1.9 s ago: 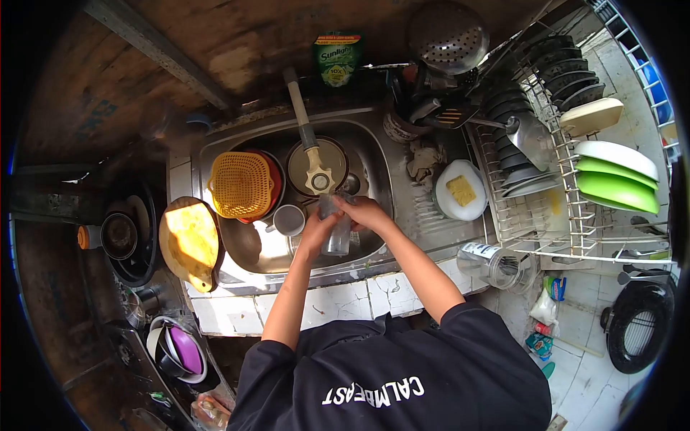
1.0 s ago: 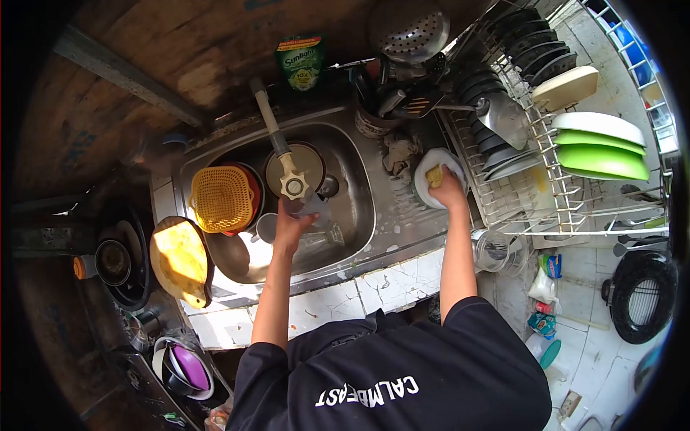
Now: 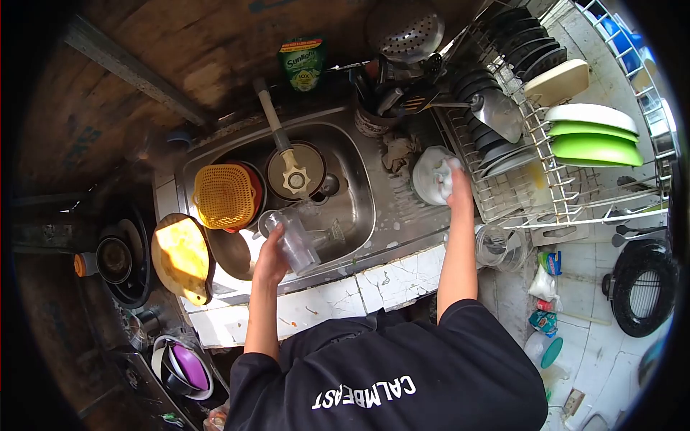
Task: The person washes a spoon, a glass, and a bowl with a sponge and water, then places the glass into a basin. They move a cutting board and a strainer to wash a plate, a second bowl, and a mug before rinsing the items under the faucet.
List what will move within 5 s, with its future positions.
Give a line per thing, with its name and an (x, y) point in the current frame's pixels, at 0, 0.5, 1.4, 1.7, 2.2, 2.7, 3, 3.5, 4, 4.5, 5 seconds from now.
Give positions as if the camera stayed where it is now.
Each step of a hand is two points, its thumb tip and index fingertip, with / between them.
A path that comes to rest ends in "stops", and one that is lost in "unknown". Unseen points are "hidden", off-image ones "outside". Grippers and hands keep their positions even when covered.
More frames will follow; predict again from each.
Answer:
clear plastic cup: (293, 241) (258, 265) (269, 277) (261, 284) (236, 280) (258, 291) (255, 280) (248, 269) (246, 260) (267, 268) (267, 281)
yellow sponge: (446, 172) (441, 171) (307, 243) (258, 269) (267, 291) (262, 270) hidden hidden hidden hidden hidden
left hand: (280, 224)/(293, 224) (277, 274)/(243, 244) (291, 280)/(291, 266) (283, 282)/(280, 275) (260, 281)/(251, 269) (282, 294)/(280, 290) (283, 285)/(277, 277) (274, 280)/(270, 260) (271, 259)/(268, 250) (275, 295)/(287, 254) (278, 305)/(292, 261)
right hand: (447, 158)/(441, 162) (440, 153)/(435, 157) (308, 286)/(292, 280) (286, 262)/(278, 264) (274, 290)/(257, 277) (287, 272)/(279, 271) (269, 292)/(259, 280) (290, 277)/(270, 271) (281, 259)/(269, 246) (287, 272)/(276, 270) (304, 294)/(289, 286)

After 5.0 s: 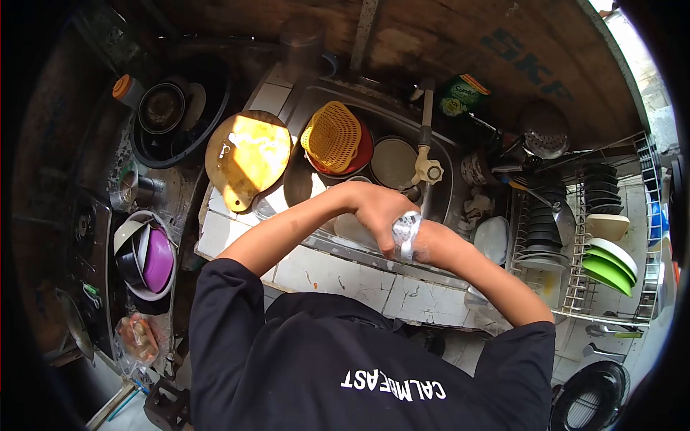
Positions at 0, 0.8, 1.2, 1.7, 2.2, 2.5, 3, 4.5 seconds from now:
clear plastic cup: (383, 231) (377, 176) (386, 162) (393, 160) (398, 161) (410, 161) (422, 150) (407, 127)
yellow sponge: hidden (425, 174) (380, 195) (407, 178) (434, 161) (452, 144) hidden (402, 193)
left hand: (386, 255)/(412, 228) (379, 142)/(389, 151) (367, 131)/(399, 144) (373, 127)/(415, 140) (386, 129)/(408, 130) (385, 125)/(420, 121) (406, 112)/(434, 133) (413, 118)/(398, 96)
right hand: (403, 260)/(391, 247) (428, 197)/(421, 161) (375, 204)/(363, 190) (401, 197)/(392, 185) (429, 158)/(432, 132) (447, 154)/(453, 122) (420, 191)/(421, 170) (418, 162)/(400, 158)

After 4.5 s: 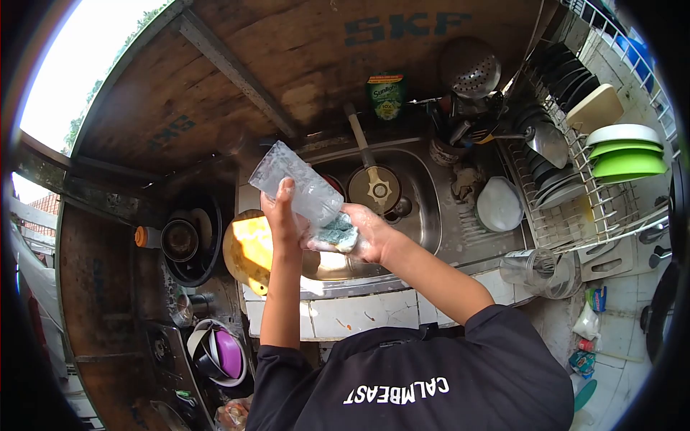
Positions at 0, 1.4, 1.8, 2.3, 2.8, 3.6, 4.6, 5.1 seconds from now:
clear plastic cup: (299, 186) (358, 246) (385, 218) (389, 223) (401, 202) (360, 226) (357, 226) (364, 224)
yellow sponge: (334, 234) (493, 195) (502, 209) stops
left hand: (289, 182)/(284, 166) (367, 241)/(350, 223) (393, 214)/(382, 203) (384, 219)/(384, 208) (387, 196)/(389, 189) (375, 234)/(350, 218) (372, 232)/(346, 220) (376, 233)/(353, 217)
right hand: (330, 203)/(311, 211) (488, 187)/(488, 183) (433, 198)/(436, 189) (382, 220)/(389, 195) (397, 216)/(402, 188) (366, 200)/(363, 200) (362, 193)/(360, 191) (378, 219)/(371, 206)

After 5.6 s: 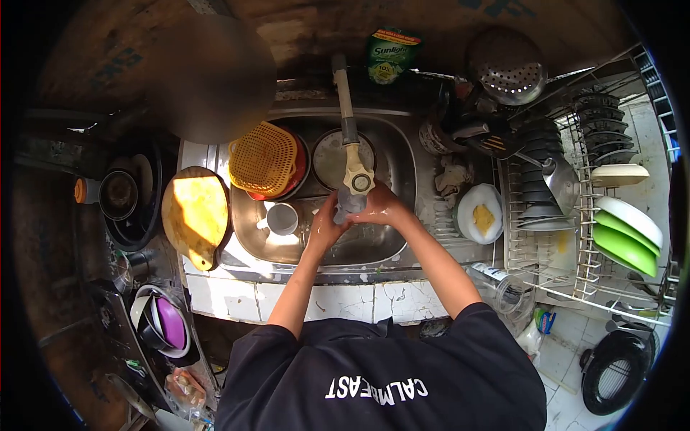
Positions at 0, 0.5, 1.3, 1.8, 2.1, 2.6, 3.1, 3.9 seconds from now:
clear plastic cup: (349, 204) (356, 202) (349, 217) (343, 216) (339, 217) (336, 214) (339, 220) (339, 222)
left hand: (350, 220)/(336, 190) (332, 231)/(320, 205) (347, 239)/(331, 213) (330, 236)/(319, 213) (326, 242)/(315, 220) stops
right hand: (351, 214)/(351, 178) (352, 212)/(359, 177) (364, 189)/(357, 201) (350, 209)/(358, 177) (350, 210)/(358, 178) (344, 210)/(354, 184) (343, 207)/(356, 185) (344, 219)/(356, 185)

